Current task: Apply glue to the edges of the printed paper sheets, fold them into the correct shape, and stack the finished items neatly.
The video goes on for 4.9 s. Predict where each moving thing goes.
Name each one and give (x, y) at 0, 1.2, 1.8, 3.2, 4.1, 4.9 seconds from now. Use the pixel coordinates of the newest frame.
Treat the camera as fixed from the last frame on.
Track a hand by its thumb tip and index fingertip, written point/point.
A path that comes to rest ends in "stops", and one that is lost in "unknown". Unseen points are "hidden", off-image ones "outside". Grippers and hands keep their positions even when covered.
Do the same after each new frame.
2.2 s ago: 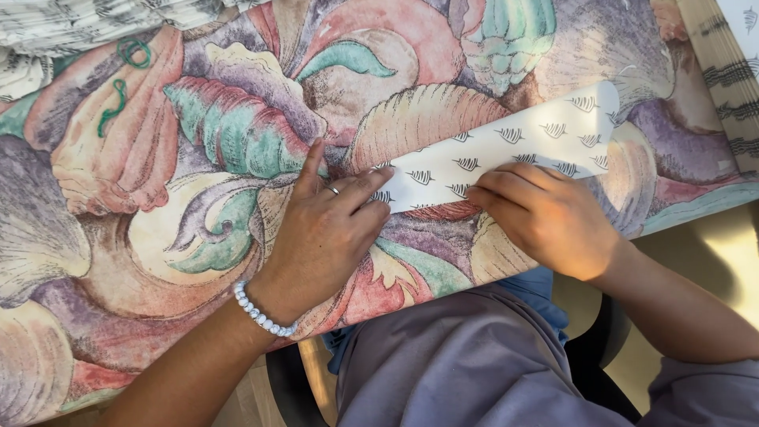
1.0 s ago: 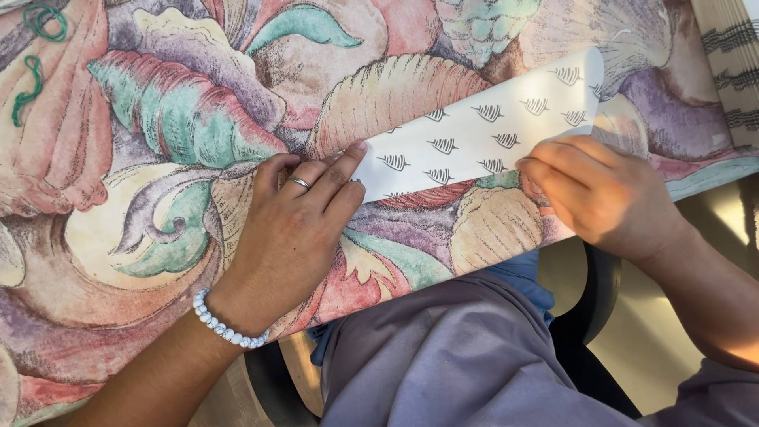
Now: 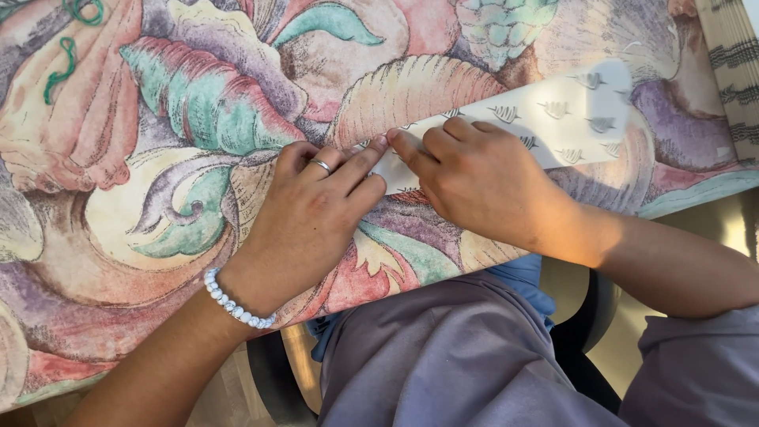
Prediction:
left hand: (344, 193)/(371, 189) (388, 195)/(405, 191) (396, 197)/(436, 157) (410, 212)/(443, 164) (437, 218)/(476, 166) (432, 225)/(477, 181)
right hand: (416, 174)/(396, 136) (552, 174)/(531, 169) (575, 164)/(553, 162) (571, 82)/(574, 115) (559, 170)/(538, 175) (532, 181)/(532, 173)

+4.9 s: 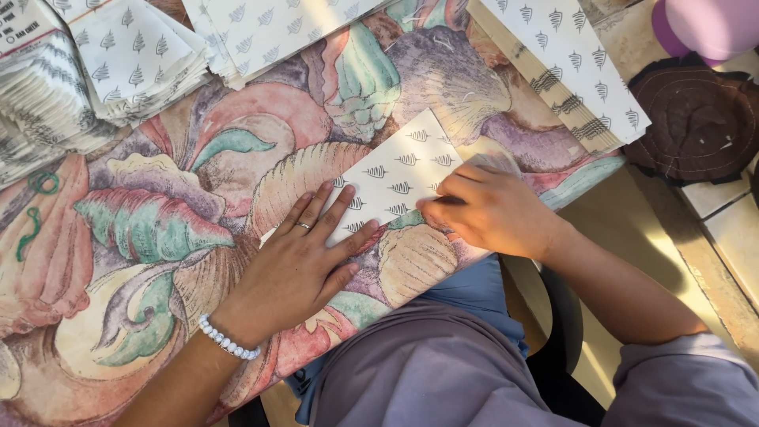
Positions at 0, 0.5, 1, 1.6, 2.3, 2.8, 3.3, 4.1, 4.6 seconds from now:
folded leaf-print paper sleeve: (374, 186) (386, 190) (382, 187) (387, 206) (551, 30) (559, 61) stops
printed paper sheet with logo: (279, 26) (279, 26) (279, 26) (279, 26) (279, 26) (279, 26) (279, 26) (279, 26) outside
left hand: (357, 266)/(380, 221) (366, 280)/(384, 229) (353, 200)/(340, 165) (369, 175)/(373, 174) (415, 36)/(408, 23) (306, 66)/(286, 34) (267, 37)/(249, 18) (261, 84)/(261, 79) (251, 81)/(263, 73)
right hand: (428, 209)/(425, 203) (421, 156)/(421, 137) (419, 141)/(415, 120) (534, 135)/(526, 108) (586, 52)/outside (369, 47)/(357, 3) (306, 47)/(308, 59) (306, 39)/(285, 22) (303, 32)/(304, 37)

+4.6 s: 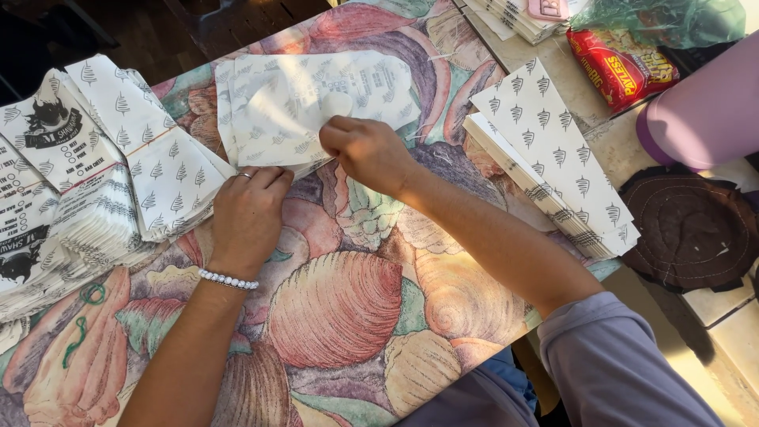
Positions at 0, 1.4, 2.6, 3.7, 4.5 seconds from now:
printed paper sheet with logo: (314, 104) (311, 105) (304, 117) (312, 142) (223, 199)
left hand: (281, 182)/(292, 172) (286, 176)/(286, 173) (279, 177)/(287, 152) (261, 157)/(256, 141) (140, 238)/(139, 228)
right hand: (327, 142)/(327, 146) (322, 143)/(318, 142) (320, 170)/(314, 165) (322, 154)/(316, 114) (334, 186)/(341, 146)

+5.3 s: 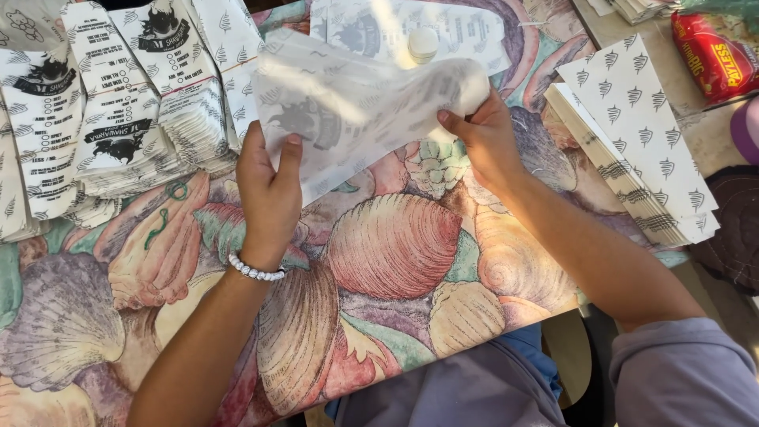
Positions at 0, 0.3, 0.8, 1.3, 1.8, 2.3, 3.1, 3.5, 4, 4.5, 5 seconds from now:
printed paper sheet with logo: (356, 109) (353, 100) (357, 104) (364, 111) (373, 113) (366, 96) (368, 97) (367, 103) (371, 114) (430, 254) (427, 252)
left hand: (292, 133)/(284, 144) (286, 131)/(279, 148) (282, 138)/(284, 138) (288, 138)/(288, 146) (288, 133)/(292, 132) (283, 132)/(284, 143) (287, 138)/(288, 129) (289, 142)/(295, 145) (290, 148)/(295, 138) (318, 265)/(294, 202) (360, 204)/(363, 203)
right hand: (438, 119)/(459, 73) (439, 123)/(459, 71) (436, 116)/(451, 77) (447, 120)/(463, 70) (445, 120)/(454, 87) (445, 126)/(451, 92) (437, 133)/(442, 104) (449, 80)/(476, 25) (375, 63)/(374, 49) (397, 185)/(393, 184) (387, 201)/(385, 194)

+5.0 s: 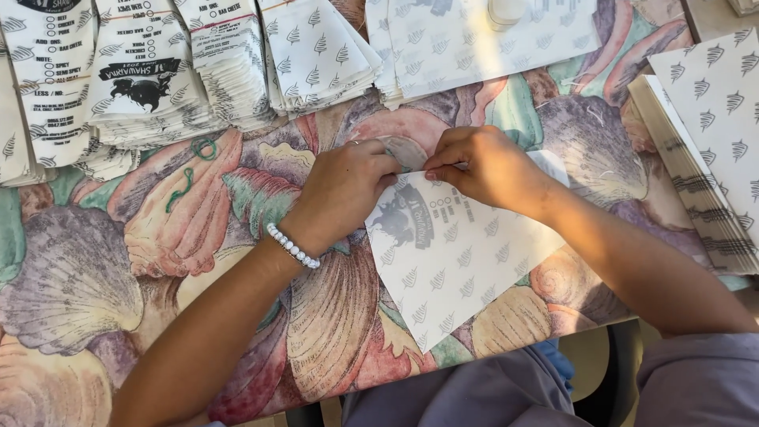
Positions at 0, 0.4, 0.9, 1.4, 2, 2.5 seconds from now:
left hand: (397, 176)/(400, 175) (390, 171)/(390, 171) (381, 171)/(380, 173) (369, 185)/(376, 187) (364, 190)/(366, 194) (396, 210)/(404, 179)
right hand: (427, 176)/(425, 168) (430, 174)/(428, 165) (459, 168)/(450, 170) (458, 179)/(432, 176) (454, 185)/(420, 180) (441, 186)/(420, 186)

